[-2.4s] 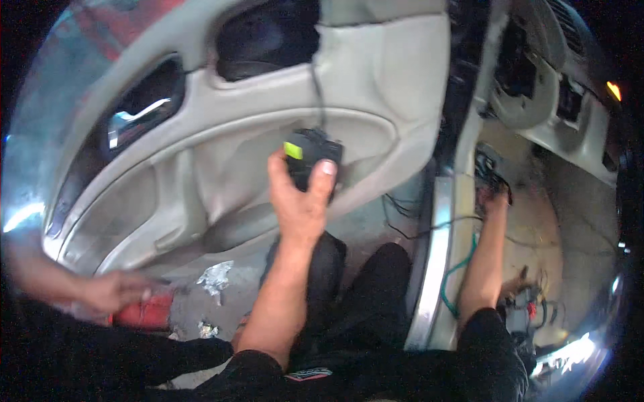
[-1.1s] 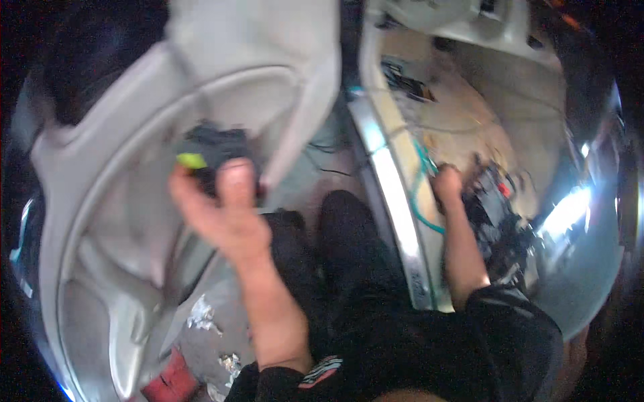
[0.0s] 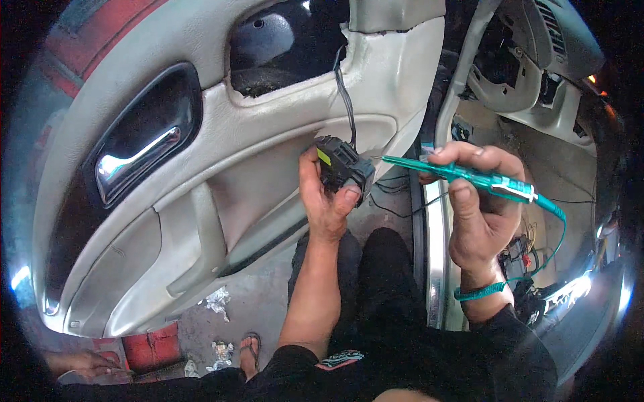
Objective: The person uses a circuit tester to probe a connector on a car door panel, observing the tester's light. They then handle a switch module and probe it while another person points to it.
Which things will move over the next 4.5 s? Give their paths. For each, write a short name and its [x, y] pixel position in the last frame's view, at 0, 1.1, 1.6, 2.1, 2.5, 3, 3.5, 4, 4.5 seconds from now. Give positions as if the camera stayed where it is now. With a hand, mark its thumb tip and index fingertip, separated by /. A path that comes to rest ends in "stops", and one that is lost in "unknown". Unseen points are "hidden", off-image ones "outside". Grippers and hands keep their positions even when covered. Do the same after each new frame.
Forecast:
green circuit tester with coiled cord: [463, 177] [443, 138] [434, 130] [434, 127] [430, 129] [438, 124] [432, 129] [434, 167] [438, 175]
right hand: [452, 186]/[475, 151] [412, 152]/[428, 114] [402, 146]/[417, 113] [403, 138]/[417, 110] [400, 142]/[411, 112] [409, 138]/[424, 109] [400, 144]/[413, 112] [399, 173]/[420, 148] [398, 181]/[425, 151]

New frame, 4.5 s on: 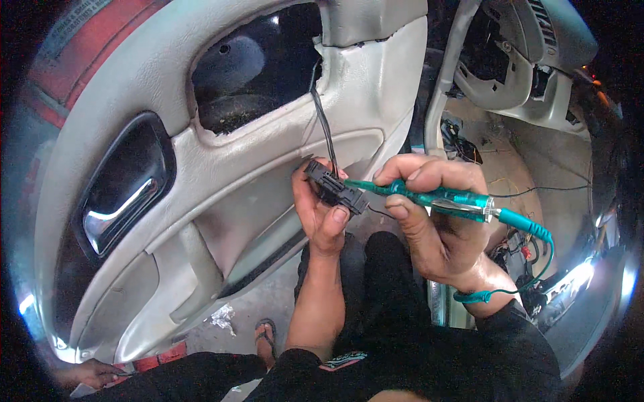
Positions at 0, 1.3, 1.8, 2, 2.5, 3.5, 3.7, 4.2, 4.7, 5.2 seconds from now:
green circuit tester with coiled cord: [431, 198] [438, 182] [427, 175] [429, 177] [443, 187] [432, 192] [434, 187] [428, 177] [415, 149] [407, 148]
left hand: [342, 211]/[319, 161] [350, 207]/[316, 159] [352, 207]/[317, 156] stops
right hand: [389, 206]/[416, 175] [403, 194]/[426, 161] [393, 186]/[407, 156] [393, 186]/[414, 159] [409, 195]/[433, 165] [400, 199]/[420, 174] [395, 198]/[420, 165] [393, 184]/[414, 156] [381, 165]/[392, 137] [368, 165]/[378, 147]

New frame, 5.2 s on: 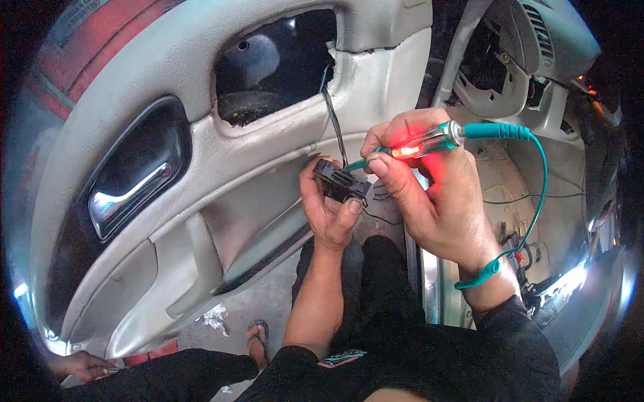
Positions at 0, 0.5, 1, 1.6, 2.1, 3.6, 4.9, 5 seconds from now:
green circuit tester with coiled cord: [413, 148] [429, 156] [421, 148] [419, 142] [417, 144] stops
right hand: [376, 162]/[385, 146] [396, 168]/[409, 141] [388, 161]/[397, 139] [387, 154]/[395, 140] stops

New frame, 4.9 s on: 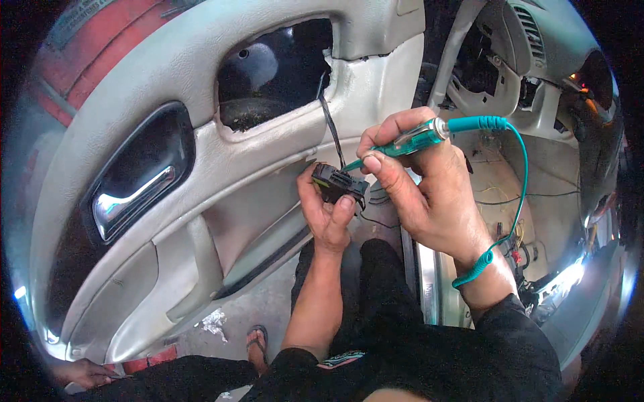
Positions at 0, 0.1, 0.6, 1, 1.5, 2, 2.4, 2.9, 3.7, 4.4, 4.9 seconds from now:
green circuit tester with coiled cord: [404, 145] [402, 144] [402, 144] [402, 142] [402, 142] [399, 144] [327, 136] [313, 93] [379, 138] [386, 135] [388, 136]
left hand: [348, 200]/[317, 161] [349, 200]/[318, 161] [347, 197]/[319, 162] [347, 198]/[319, 161] [348, 198]/[319, 161] [347, 199]/[318, 164] [314, 186]/[293, 164] [303, 185]/[289, 170] [339, 197]/[314, 164] [344, 195]/[317, 159] [346, 194]/[319, 159]
right hand: [373, 160]/[379, 146] [374, 160]/[381, 145] [373, 158]/[385, 140] [373, 157]/[384, 138] [372, 157]/[378, 147] [368, 158]/[380, 142] [326, 161]/[337, 145] [321, 149]/[341, 120] [356, 157]/[365, 136] [362, 153]/[373, 129] [361, 154]/[377, 127]

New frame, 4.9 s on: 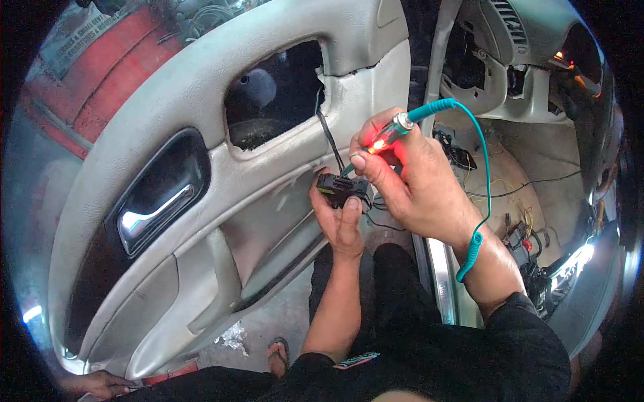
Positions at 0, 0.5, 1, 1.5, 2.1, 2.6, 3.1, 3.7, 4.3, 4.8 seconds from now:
green circuit tester with coiled cord: [382, 142] [384, 144] [308, 123] [298, 104] [299, 102] [306, 106] [380, 137] [415, 151] [409, 158] [410, 157]
left hand: [352, 201]/[324, 170] [352, 203]/[326, 173] [326, 201]/[300, 181] [326, 207]/[303, 186] [321, 207]/[301, 186] [319, 210]/[301, 189] [344, 207]/[332, 174] [351, 207]/[326, 172] stops
right hand: [360, 161]/[372, 134] [366, 163]/[372, 142] [320, 179]/[327, 153] [325, 190]/[326, 112] [323, 183]/[331, 111] [328, 184]/[335, 115] [358, 156]/[368, 138] [383, 165]/[393, 143] [379, 170]/[390, 146] [379, 172]/[391, 147]

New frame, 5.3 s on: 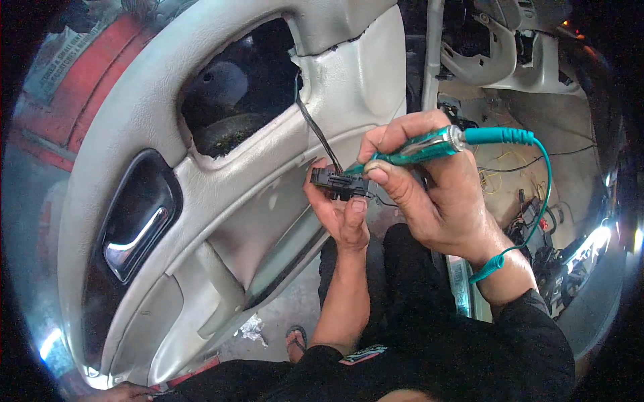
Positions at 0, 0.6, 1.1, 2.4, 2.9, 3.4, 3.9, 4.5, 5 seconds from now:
green circuit tester with coiled cord: [413, 151] [423, 163] [418, 157] [414, 155] [412, 153] [413, 149] [417, 159] [410, 157] [438, 165]
right hand: [375, 170]/[387, 139] [384, 179]/[400, 148] [373, 178]/[392, 150] [374, 171]/[386, 151] [373, 170]/[386, 150] [372, 168]/[386, 150] [376, 174]/[391, 153] [371, 171]/[385, 152] [395, 177]/[417, 145]

